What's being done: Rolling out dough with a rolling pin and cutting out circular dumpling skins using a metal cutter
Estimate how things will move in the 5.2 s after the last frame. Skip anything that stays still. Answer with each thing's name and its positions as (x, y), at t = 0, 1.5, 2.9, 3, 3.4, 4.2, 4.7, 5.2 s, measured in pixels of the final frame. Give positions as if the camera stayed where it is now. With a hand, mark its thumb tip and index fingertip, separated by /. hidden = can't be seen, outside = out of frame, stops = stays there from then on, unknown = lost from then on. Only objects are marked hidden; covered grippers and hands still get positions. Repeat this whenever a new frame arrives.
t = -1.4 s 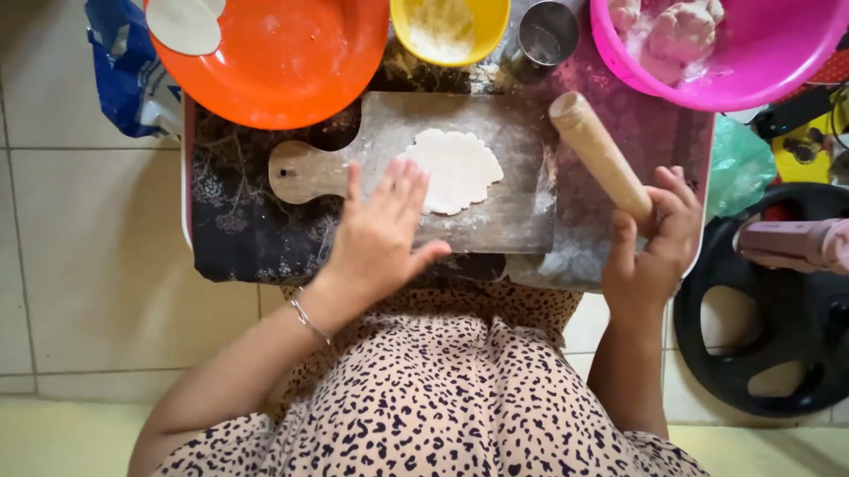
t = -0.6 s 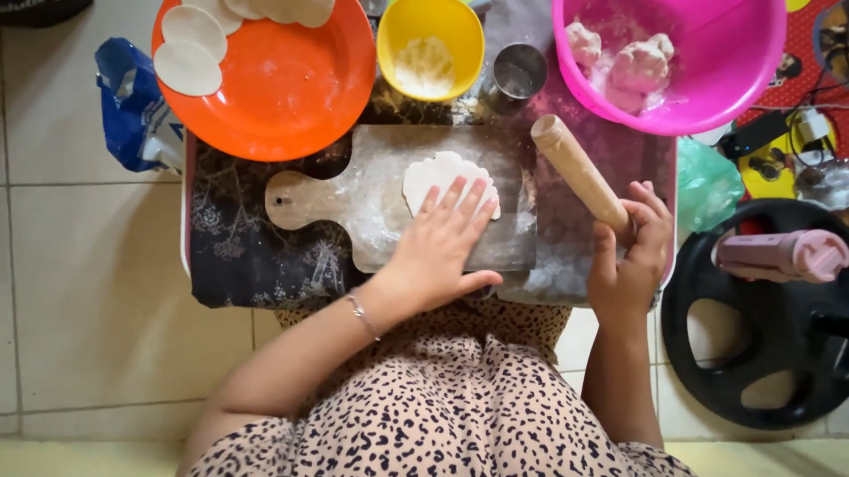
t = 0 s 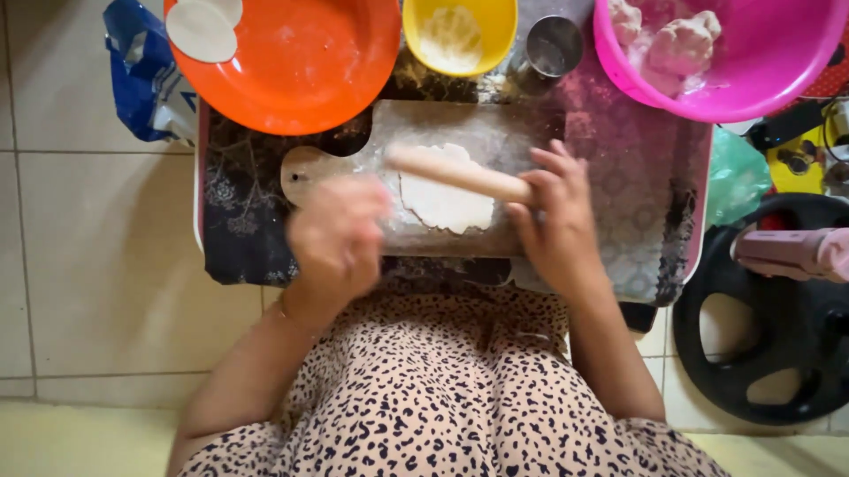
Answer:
wooden rolling pin: (467, 178) (440, 180) (431, 151) (433, 164) (430, 144) (433, 180) (439, 194) (437, 202)
left hand: (379, 228)/(391, 212) (423, 124)/(363, 62) (415, 81)/(360, 26) (423, 108)/(365, 47) (407, 46)/outside (424, 158)/(388, 87) (423, 186)/(404, 125) (419, 192)/(392, 131)
right hand: (507, 200)/(522, 178) (486, 170)/(510, 107) (442, 127)/(459, 51) (442, 141)/(457, 69) (440, 85)/(456, 20) (448, 168)/(467, 105) (456, 195)/(472, 133) (458, 207)/(470, 147)

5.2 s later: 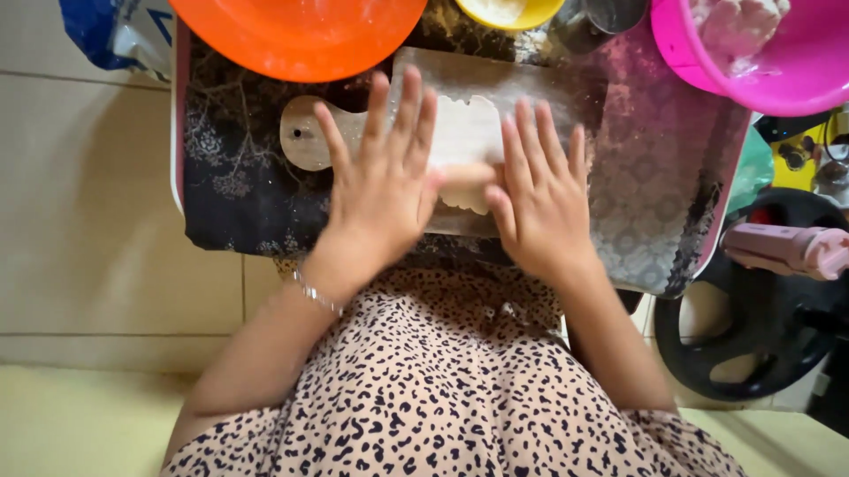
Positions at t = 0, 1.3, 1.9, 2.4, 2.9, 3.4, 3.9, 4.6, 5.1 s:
wooden rolling pin: (464, 176) (465, 209) (472, 205) (477, 191) (495, 143) (494, 183) (491, 95) (491, 187) (488, 156)
left hand: (442, 161)/(423, 88) (444, 228)/(423, 153) (444, 238)/(425, 164) (451, 208)/(416, 130) (451, 120)/(412, 27) (446, 197)/(426, 118) (457, 27)/outside (445, 211)/(429, 140) (450, 157)/(425, 72)
right hand: (489, 185)/(510, 118) (496, 260)/(509, 179) (502, 268)/(516, 188) (501, 222)/(520, 149) (483, 162)/(529, 67) (470, 247)/(517, 146) (491, 80)/outside (472, 244)/(515, 158) (476, 199)/(514, 100)

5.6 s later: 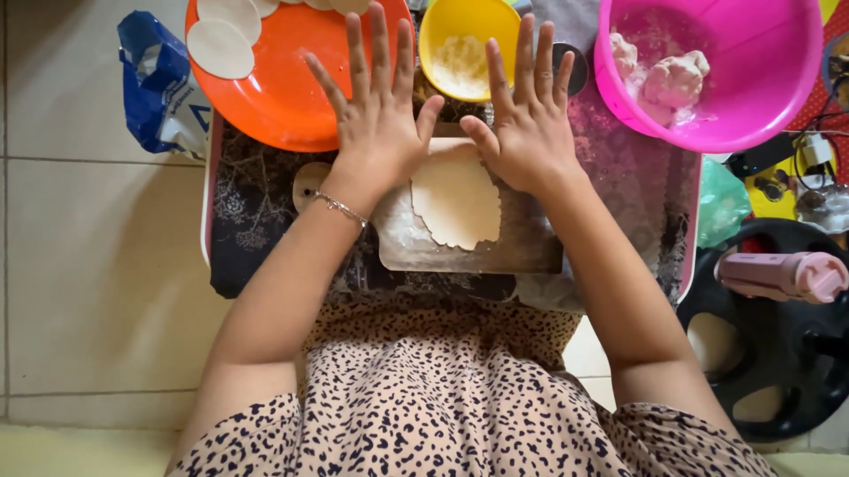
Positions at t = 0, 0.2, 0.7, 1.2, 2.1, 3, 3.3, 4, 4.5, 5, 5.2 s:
wooden rolling pin: (454, 146) (456, 155) (470, 234) (588, 171) (594, 205) (594, 205) (594, 205) (594, 205) (594, 205) (594, 205) (590, 191)
round metal cutter: (565, 70) (565, 70) (565, 70) (565, 70) (556, 115) (442, 187) (442, 188) (439, 190) (440, 189) (398, 203) (355, 203)
left hand: (442, 94)/(400, 20) (448, 114)/(397, 38) (438, 297)/(423, 226) (474, 268)/(436, 179) (400, 219)/(380, 168) (437, 231)/(427, 162) (434, 230)/(429, 161) (435, 230)/(426, 156) (429, 228)/(431, 161) (406, 245)/(392, 199) (369, 234)/(340, 215)
right hand: (462, 118)/(492, 40) (465, 136)/(497, 56) (477, 273)/(490, 223) (603, 224)/(625, 197) (557, 148)/(559, 144) (462, 213)/(463, 204) (462, 215)/(463, 205) (474, 224)/(465, 160) (472, 224)/(460, 163) (604, 195)/(627, 164) (605, 211)/(625, 181)

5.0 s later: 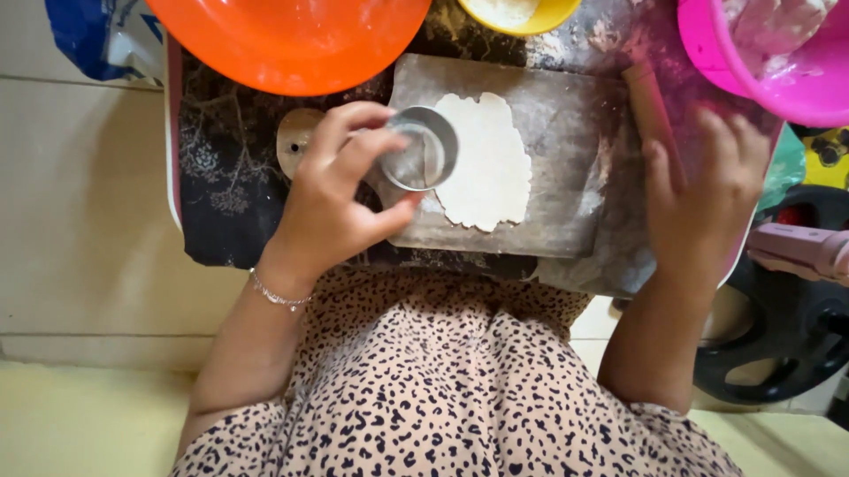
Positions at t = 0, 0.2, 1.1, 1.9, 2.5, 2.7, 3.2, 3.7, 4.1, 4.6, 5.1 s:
wooden rolling pin: (658, 143) (672, 150) (489, 130) (494, 103) (503, 99) (511, 103) (508, 123) (497, 85) (489, 103) (488, 172) (488, 187)
round metal cutter: (418, 150) (361, 146) (314, 152) stops
left hand: (418, 195)/(405, 139) (373, 179)/(339, 154) (488, 221)/(441, 130) (509, 198)/(426, 74) (504, 210)/(427, 81) (500, 230)/(428, 101) (498, 261)/(426, 142) (498, 225)/(428, 107) (464, 230)/(419, 150) (471, 250)/(422, 157) (476, 256)/(437, 157)
right hand: (658, 149)/(699, 112) (653, 167)/(687, 133) (542, 170)/(561, 109) (530, 137)/(559, 56) (530, 143)/(562, 60) (532, 166)/(567, 85) (526, 194)/(563, 118) (549, 127)/(550, 63) (540, 108)/(537, 73) (529, 181)/(548, 119) (523, 205)/(540, 149)

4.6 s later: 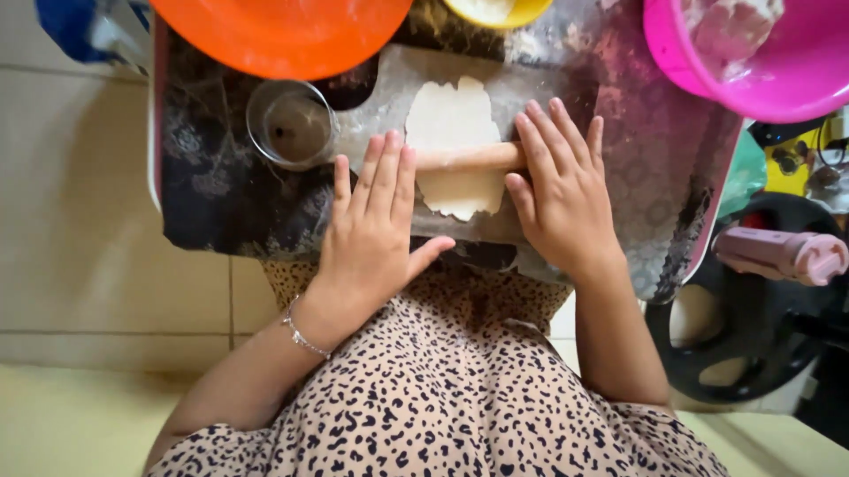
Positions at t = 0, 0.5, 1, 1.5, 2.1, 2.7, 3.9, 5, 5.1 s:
wooden rolling pin: (467, 159) (468, 176) (483, 179) (495, 191) (502, 202) (648, 151) stops
round metal cutter: (292, 125) (292, 125) (292, 125) (292, 125) (292, 125) (468, 143) (469, 101) (459, 99) (460, 104)
left hand: (454, 242)/(406, 150) (460, 248)/(420, 150) (457, 255)/(417, 162) (460, 283)/(423, 196) (369, 167)/(285, 103) (496, 198)/(469, 121) (476, 183)/(464, 75) (442, 152)/(445, 102) (441, 153)/(440, 101)
right hand: (508, 173)/(524, 115) (503, 198)/(517, 144) (494, 213)/(526, 149) (498, 244)/(534, 182) (521, 217)/(537, 187) (520, 199)/(551, 127) (478, 179)/(481, 86) (471, 178)/(464, 84) (467, 198)/(464, 86)

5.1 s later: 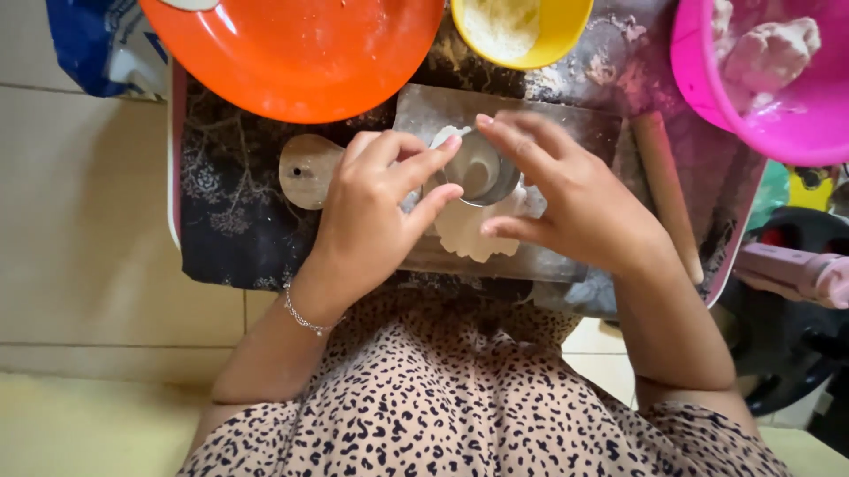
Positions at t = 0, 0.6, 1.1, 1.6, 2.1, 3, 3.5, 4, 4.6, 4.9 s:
round metal cutter: (479, 167) (470, 160) (471, 151) (580, 131) (505, 237) (504, 234) (444, 322) (445, 336) (458, 332) (448, 330)
left hand: (454, 191)/(455, 141) (307, 163)/(312, 135) (310, 162)/(319, 135) (397, 172)/(399, 144) (471, 260)/(477, 198) (517, 283)/(505, 191) (436, 349)/(471, 254) (451, 350)/(467, 245) (464, 344)/(489, 246) (452, 346)/(456, 238)
right hand: (479, 234)/(480, 122) (442, 172)/(463, 101) (438, 149)/(468, 94) (560, 126)/(605, 49) (486, 268)/(509, 189) (579, 237)/(558, 185) (521, 257)/(519, 243) (506, 269)/(503, 247) (498, 273)/(497, 256) (497, 272)/(493, 249)

